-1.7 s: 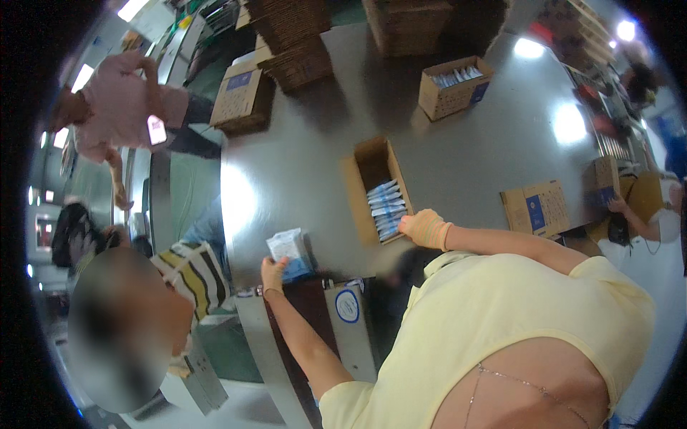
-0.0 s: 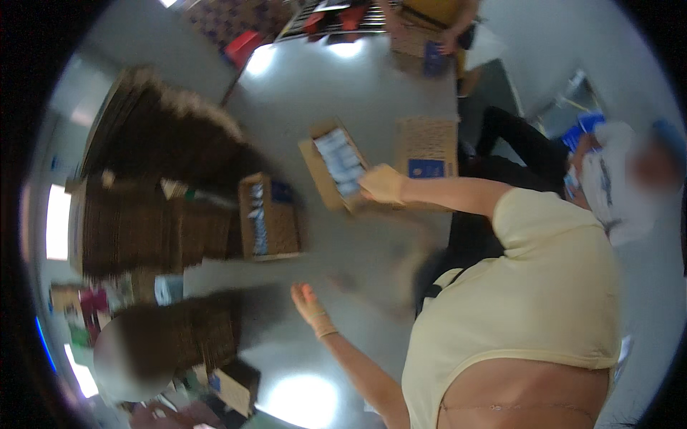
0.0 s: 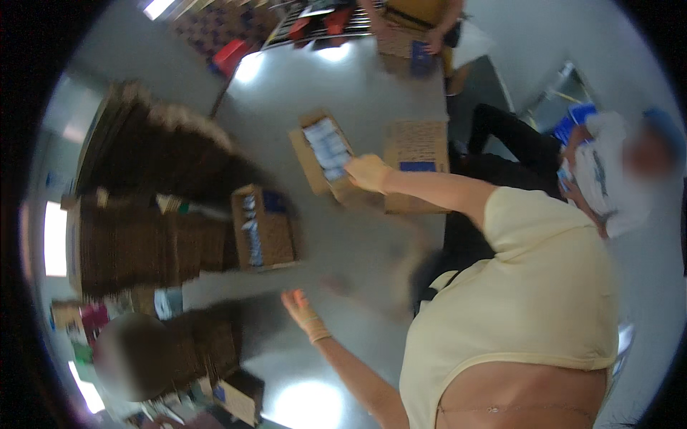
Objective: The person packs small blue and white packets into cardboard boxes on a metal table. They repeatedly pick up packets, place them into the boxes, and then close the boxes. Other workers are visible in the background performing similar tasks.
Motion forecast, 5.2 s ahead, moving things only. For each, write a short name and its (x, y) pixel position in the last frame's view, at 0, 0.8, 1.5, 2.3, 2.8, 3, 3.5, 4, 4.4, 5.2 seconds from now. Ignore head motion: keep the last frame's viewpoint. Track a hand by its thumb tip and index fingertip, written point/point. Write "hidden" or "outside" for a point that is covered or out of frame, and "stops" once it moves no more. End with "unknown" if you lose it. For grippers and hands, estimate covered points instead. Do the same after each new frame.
cardboard box of packets: (325, 157) (304, 50) stops
cardboard box with blue label: (416, 159) (391, 173) (362, 188) (369, 210) (358, 337) (378, 346) (366, 338) (358, 260) (351, 250) (365, 271)
bunch of blue and white packets: hidden hidden hidden hidden (383, 413) (383, 413) (383, 413) (377, 401) (352, 358) (394, 366)
left hand: (296, 294)/(284, 292) (390, 217)/(381, 207) (368, 269)/(362, 266) (367, 247)/(365, 250) (380, 363)/(377, 365) (382, 368)/(372, 374) (355, 349)/(348, 355) (385, 400)/(375, 397) (371, 357)/(349, 373) (400, 385)/(385, 365)
right hand: (357, 177)/(359, 170) (419, 202)/(431, 204) (354, 177)/(348, 161) (413, 233)/(425, 212) (400, 315)/(384, 313) (419, 311)/(405, 317) (383, 302)/(375, 300) (379, 223)/(379, 216) (377, 222)/(360, 206) (402, 355)/(382, 355)

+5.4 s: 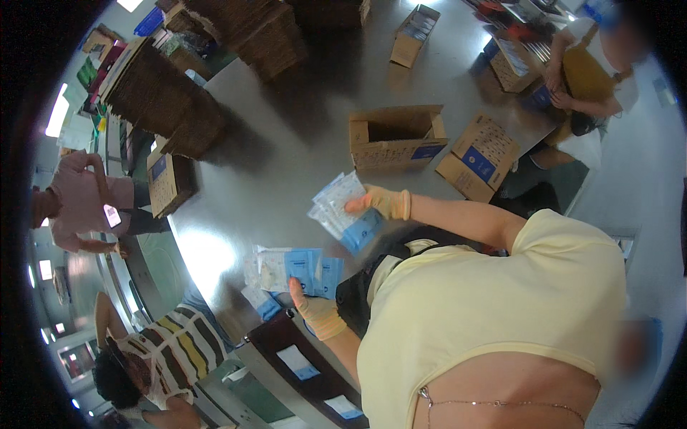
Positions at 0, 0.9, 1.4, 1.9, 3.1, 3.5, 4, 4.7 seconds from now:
bunch of blue and white packets: (301, 272) (306, 260) (327, 202) (411, 170) (325, 217) (345, 180) (388, 178) (344, 199)
bunch of blue and white packets: (346, 211) (370, 202) (370, 202) (370, 202) (370, 202) (370, 202) (370, 202) hidden
bunch of blue and white packets: hidden (321, 171) (408, 166) (461, 312) hidden hidden hidden hidden
blue and white packet: hidden hidden hidden hidden (271, 250) (269, 258) (294, 239) (327, 204)
left hand: (291, 280)/(297, 258) (299, 269)/(305, 246) (328, 199)/(325, 190) (420, 174)/(413, 171) (310, 218)/(314, 217) (279, 251)/(289, 262) (295, 242)/(295, 240) (333, 209)/(332, 201)
right hand: (351, 210)/(337, 203) (337, 170)/(315, 177) (417, 173)/(418, 161) (453, 311)/(457, 316) (326, 225)/(333, 213) (346, 182)/(347, 183) (387, 179)/(393, 181) (338, 200)/(338, 199)

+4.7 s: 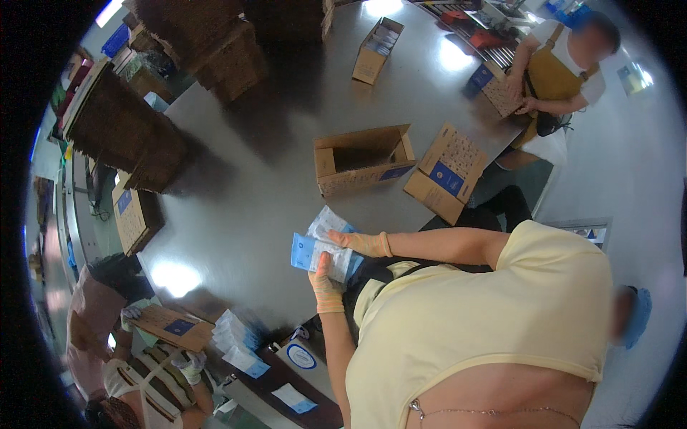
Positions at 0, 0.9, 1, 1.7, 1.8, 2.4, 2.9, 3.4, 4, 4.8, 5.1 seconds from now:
cardboard box with blue label: (364, 159) (364, 159) (364, 159) (371, 158) (374, 160) (351, 204) (357, 180) (351, 206) (362, 196) (351, 223) (338, 231)
bunch of blue and white packets: (334, 241) (319, 270) (315, 270) (299, 283) (301, 284) (316, 286) (316, 286) (316, 286) (316, 286) (316, 273) (303, 255)
blue and white packet: (320, 256) (302, 279) (296, 281) (290, 289) (292, 290) hidden hidden hidden hidden hidden hidden
left hand: (324, 256)/(319, 244) (315, 275)/(309, 266) (312, 272)/(303, 265) (307, 280)/(278, 297) (307, 282)/(274, 302) (340, 221)/(331, 216) (345, 213)/(344, 203) (345, 215)/(330, 220) (366, 213)/(334, 197) (339, 262)/(307, 280) (310, 247)/(303, 255)
right hand: (329, 246)/(326, 241) (327, 254)/(323, 245) (322, 254)/(318, 249) (406, 165)/(401, 144) (409, 168)/(404, 152) (390, 211)/(379, 204) (433, 232)/(424, 196) (405, 249)/(402, 245) (406, 244)/(405, 239) (411, 253)/(407, 251) (407, 256)/(403, 253)

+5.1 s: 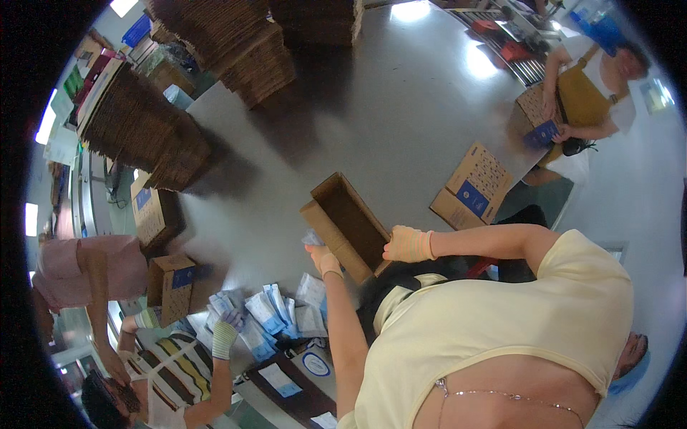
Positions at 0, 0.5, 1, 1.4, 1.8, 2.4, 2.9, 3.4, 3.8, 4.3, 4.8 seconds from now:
cardboard box with blue label: (347, 226) (352, 222) (333, 218) (340, 213) (335, 215) (346, 215) stops
bunch of blue and white packets: (316, 245) (320, 241) (338, 237) (357, 232) (362, 249) (362, 239) stops
bunch of blue and white packets: hidden hidden hidden hidden (255, 336) (258, 331) (265, 286) (313, 224) (340, 198) (350, 211) (352, 219)
left hand: (323, 238)/(316, 245) (320, 250)/(303, 239) (335, 249)/(330, 235) (354, 254)/(338, 214) (365, 221)/(359, 220) (258, 331)/(252, 326) (272, 291)/(255, 287) (315, 234)/(304, 218) (351, 208)/(325, 194) (342, 184)/(334, 174) (297, 275)/(280, 261)
right hand: (402, 253)/(400, 251) (399, 252)/(398, 249) (377, 256)/(376, 253) (378, 256)/(377, 253) (384, 250)/(380, 250) (391, 247)/(388, 245) (390, 249)/(387, 247) (382, 253)/(380, 251) (380, 257)/(375, 254) (376, 258)/(378, 254) (389, 249)/(384, 246)

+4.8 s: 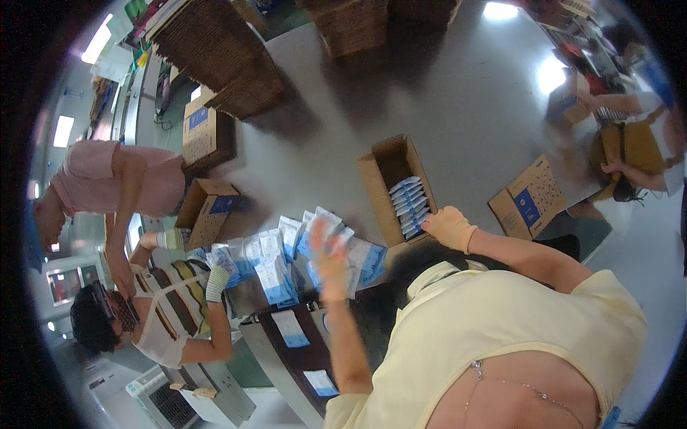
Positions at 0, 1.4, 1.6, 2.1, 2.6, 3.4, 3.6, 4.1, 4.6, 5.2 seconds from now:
cardboard box with blue label: (398, 191) (383, 197) (381, 191) (380, 186) (385, 183) (551, 59) stops
cardboard box with blue label: (528, 199) (528, 199) (528, 199) (528, 199) (528, 199) (517, 198) (495, 173) (383, 178) (368, 161) (371, 159)
bunch of blue and white packets: (322, 234) (373, 165) (387, 161) (400, 164) (406, 159) hidden hidden hidden hidden hidden
left hand: (340, 238)/(325, 220) (394, 175)/(386, 163) (393, 182)/(379, 154) (396, 188)/(379, 152) (361, 173)/(357, 164) (481, 207)/(482, 192) (463, 188)/(459, 189) (413, 201)/(429, 200) (386, 219)/(378, 201) (364, 211)/(354, 203)
right hand: (436, 231)/(430, 227) (427, 234)/(425, 231) (420, 236)/(419, 232) (419, 232)/(418, 229) (429, 229)/(429, 224) (505, 226)/(513, 239) (498, 212)/(515, 216) (423, 180)/(440, 154) (424, 167)/(449, 151) (420, 173)/(447, 161)

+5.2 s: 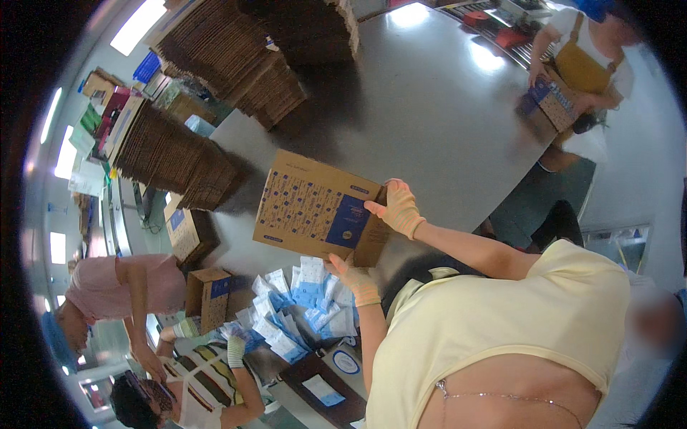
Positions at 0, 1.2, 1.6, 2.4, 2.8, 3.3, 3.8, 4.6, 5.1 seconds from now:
cardboard box with blue label: (322, 209) (354, 229) (338, 207) (368, 232) (377, 219) (379, 219) (394, 217) stops
bunch of blue and white packets: hidden hidden hidden (285, 351) (285, 351) (285, 351) (274, 297) (306, 236) (306, 236)
left hand: (330, 255)/(324, 251) (339, 244)/(334, 244) (352, 230)/(343, 222) (356, 238)/(354, 234) (377, 233)/(354, 224) (293, 365)/(271, 366) (299, 306)/(272, 309) (350, 308)/(337, 322) (352, 309)/(315, 315)
right hand: (368, 205)/(389, 184) (392, 250)/(377, 242) (413, 226)/(407, 198) (416, 259)/(416, 258) (415, 256)/(414, 254) (419, 253)/(417, 250) (426, 259)/(427, 253) (426, 258)/(427, 253) (420, 259)/(423, 252)

